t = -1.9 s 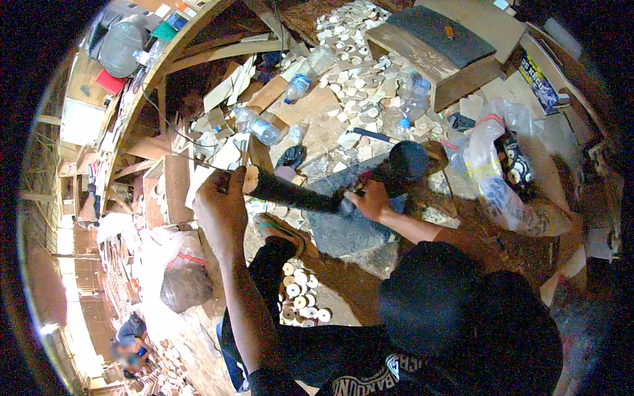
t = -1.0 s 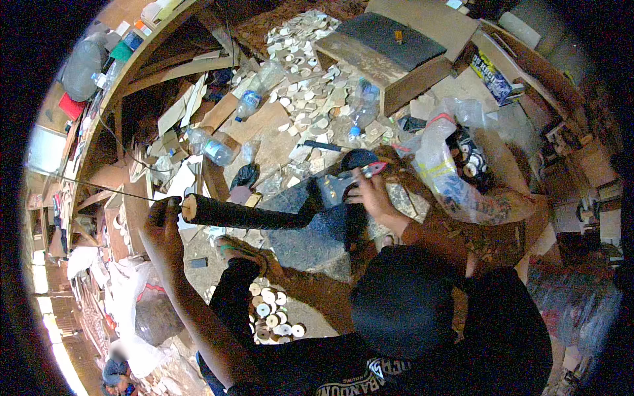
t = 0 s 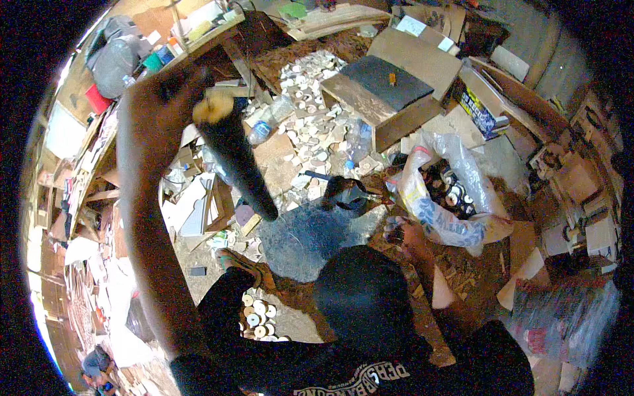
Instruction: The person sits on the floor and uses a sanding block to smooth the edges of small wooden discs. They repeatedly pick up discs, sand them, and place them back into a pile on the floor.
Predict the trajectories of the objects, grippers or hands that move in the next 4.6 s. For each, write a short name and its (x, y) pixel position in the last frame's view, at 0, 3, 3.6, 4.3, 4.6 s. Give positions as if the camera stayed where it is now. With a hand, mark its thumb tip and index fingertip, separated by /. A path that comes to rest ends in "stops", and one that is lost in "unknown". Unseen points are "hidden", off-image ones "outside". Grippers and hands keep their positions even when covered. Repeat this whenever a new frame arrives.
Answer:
thin metal rod: (182, 40) (557, 123) (530, 212) (618, 170) hidden
stack of black-painted wooden discs: (238, 158) (486, 172) (467, 219) (482, 178) (471, 179)
left hand: (200, 78)/(196, 77) (419, 171)/(405, 168) (408, 170)/(400, 171) (411, 167)/(403, 167) (405, 164)/(402, 170)

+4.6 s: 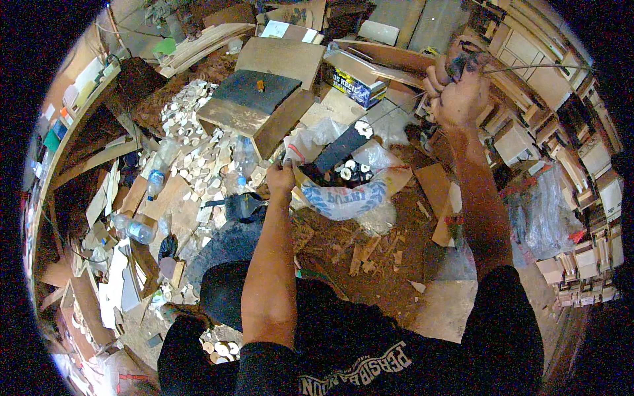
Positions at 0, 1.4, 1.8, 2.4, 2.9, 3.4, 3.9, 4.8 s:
thin metal rod: (505, 69) (441, 107) (419, 139) (406, 157) (447, 105) (412, 124) (423, 120) (405, 120)
stack of black-painted wooden discs: (344, 146) (357, 166) hidden hidden hidden hidden hidden hidden
white sack with blue print: (345, 176) (342, 174) (344, 176) (340, 177) (349, 160) (348, 174) (349, 165) (345, 171)
left hand: (290, 161)/(290, 167) (291, 160)/(290, 165) (294, 162)/(281, 165) (290, 169)/(282, 177) (274, 136)/(267, 147) (302, 133)/(289, 117) (303, 132)/(283, 108) (301, 141)/(291, 140)
right hand: (474, 59)/(459, 69) (570, 47)/(553, 64) (555, 38)/(540, 47) (400, 162)/(405, 155) (424, 152)/(428, 144) (417, 158)/(423, 160) (422, 153)/(427, 157) (425, 170)/(425, 164)

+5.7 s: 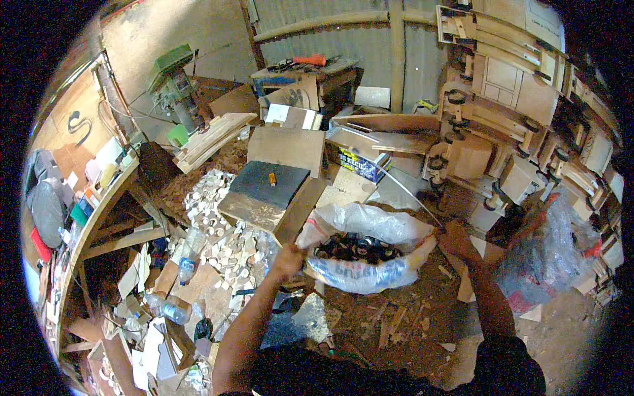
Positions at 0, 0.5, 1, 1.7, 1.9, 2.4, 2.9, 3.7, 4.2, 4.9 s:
thin metal rod: (413, 196) hidden hidden (169, 382) outside (186, 391) (184, 386) (185, 388) stops
white sack with blue print: (361, 249) (358, 264) (358, 264) hidden hidden hidden hidden hidden hidden hidden
left hand: (307, 250)/(300, 260) (252, 269)/(256, 259) (168, 372)/(164, 359) (198, 369)/(194, 365) (208, 349)/(202, 347) outside outside outside outside outside
right hand: (436, 231)/(444, 229) (513, 137)/(501, 139) (174, 102)/(157, 103) (179, 390)/(169, 381) outside (189, 383)/(183, 390) (186, 380)/(182, 383) (185, 383)/(184, 383) stops

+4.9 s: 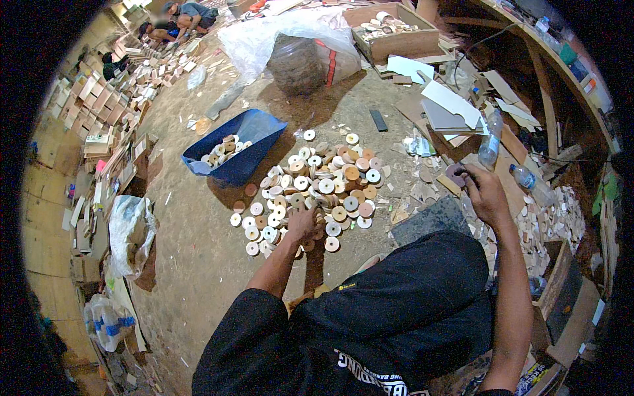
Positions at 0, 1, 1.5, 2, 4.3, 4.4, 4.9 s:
thin metal rod: (458, 171) (464, 172) (464, 173) (462, 173) (463, 154) (465, 148) (420, 157)
stack of plain wooden discs: (313, 220) (325, 258) (322, 258) (326, 260) (328, 244) (330, 236) (380, 118)
left hand: (318, 225)/(316, 202) (330, 267)/(326, 247) (325, 270)/(313, 241) (334, 271)/(321, 246) (333, 249)/(324, 233) (337, 245)/(325, 225) (404, 132)/(367, 106)
right hand: (466, 176)/(460, 168) (471, 177)/(467, 172) (470, 176)/(466, 175) (469, 178)/(468, 176) (467, 174)/(464, 164) (467, 174)/(464, 161) (445, 185)/(434, 164)

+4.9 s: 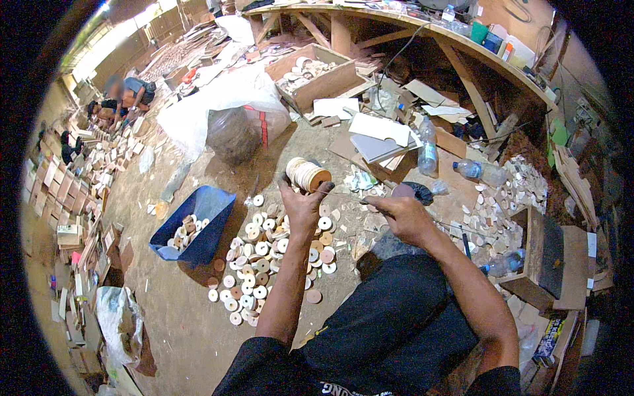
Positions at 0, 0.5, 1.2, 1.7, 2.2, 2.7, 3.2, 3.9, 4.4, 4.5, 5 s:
thin metal rod: (354, 198) (360, 187) (361, 185) (362, 183) (361, 180) (374, 185) (376, 184) (391, 186) (380, 152) (384, 160) (403, 176)
stack of plain wooden discs: (308, 175) (311, 166) (313, 161) (315, 159) (313, 157) (336, 165) (339, 164) (364, 172) hidden hidden hidden
left hand: (332, 182)/(295, 167) (340, 177)/(292, 155) (284, 150)/(288, 151) (284, 148)/(284, 147) (285, 146)/(286, 147) (305, 156)/(296, 149) (305, 153)/(308, 142) (334, 152)/(343, 148) (361, 132)/(366, 131) (355, 138)/(362, 135) (302, 261)/(276, 245)
right hand: (384, 215)/(368, 199) (391, 204)/(379, 190) (389, 203)/(374, 188) (390, 200)/(375, 187) (390, 201)/(375, 185) (388, 197)/(375, 186) (386, 198)/(380, 190) (396, 195)/(393, 179) (394, 182)/(397, 166) (397, 183)/(397, 174) (408, 180)/(407, 175)

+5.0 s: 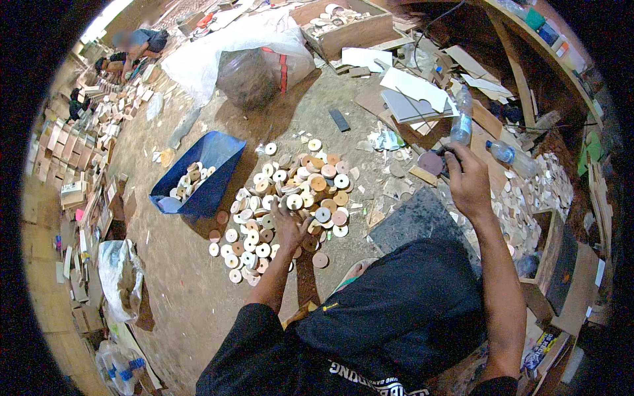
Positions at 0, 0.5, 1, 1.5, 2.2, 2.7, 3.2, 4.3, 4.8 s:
thin metal rod: (443, 148) (438, 149) (436, 150) (435, 151) (434, 152) (434, 152) (436, 151) (435, 154) (434, 159)
small handful of plain wooden discs: hidden hidden hidden (303, 208) (300, 206) (302, 196) (302, 202) (321, 220) (324, 219)
left hand: (312, 219)/(285, 199) (314, 211)/(286, 205) (320, 211)/(301, 193) (313, 226)/(307, 208) (308, 214)/(307, 205) (310, 209)/(312, 193) (309, 212)/(310, 201) (323, 231)/(324, 225) (327, 226)/(325, 222)
right hand: (449, 154)/(447, 148) (445, 155)/(443, 150) (441, 155)/(439, 150) (442, 156)/(441, 151) (439, 158)/(437, 153) (440, 159)/(437, 151) (441, 159)/(439, 151) (441, 159)/(439, 151) (439, 167)/(436, 156)

